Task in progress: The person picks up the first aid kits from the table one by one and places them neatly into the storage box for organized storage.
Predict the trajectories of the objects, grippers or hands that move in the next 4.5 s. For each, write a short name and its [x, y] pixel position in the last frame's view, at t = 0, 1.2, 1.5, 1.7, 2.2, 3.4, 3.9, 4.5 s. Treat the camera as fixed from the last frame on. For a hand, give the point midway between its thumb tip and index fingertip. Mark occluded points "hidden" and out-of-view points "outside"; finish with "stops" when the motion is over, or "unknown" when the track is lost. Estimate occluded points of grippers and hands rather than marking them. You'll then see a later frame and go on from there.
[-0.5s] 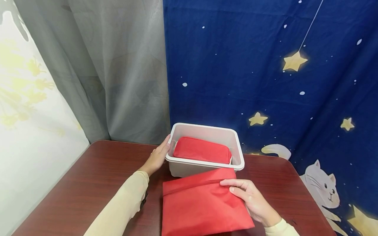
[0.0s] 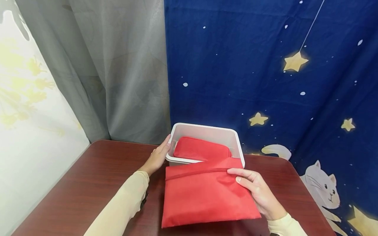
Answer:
flat red zippered first aid pouch: [209, 193] [215, 152] [214, 149] [213, 148] [209, 149] [204, 149] stops
right hand: [229, 175] [239, 145] [236, 143] [233, 141] [227, 143] [221, 142] [221, 141] unknown

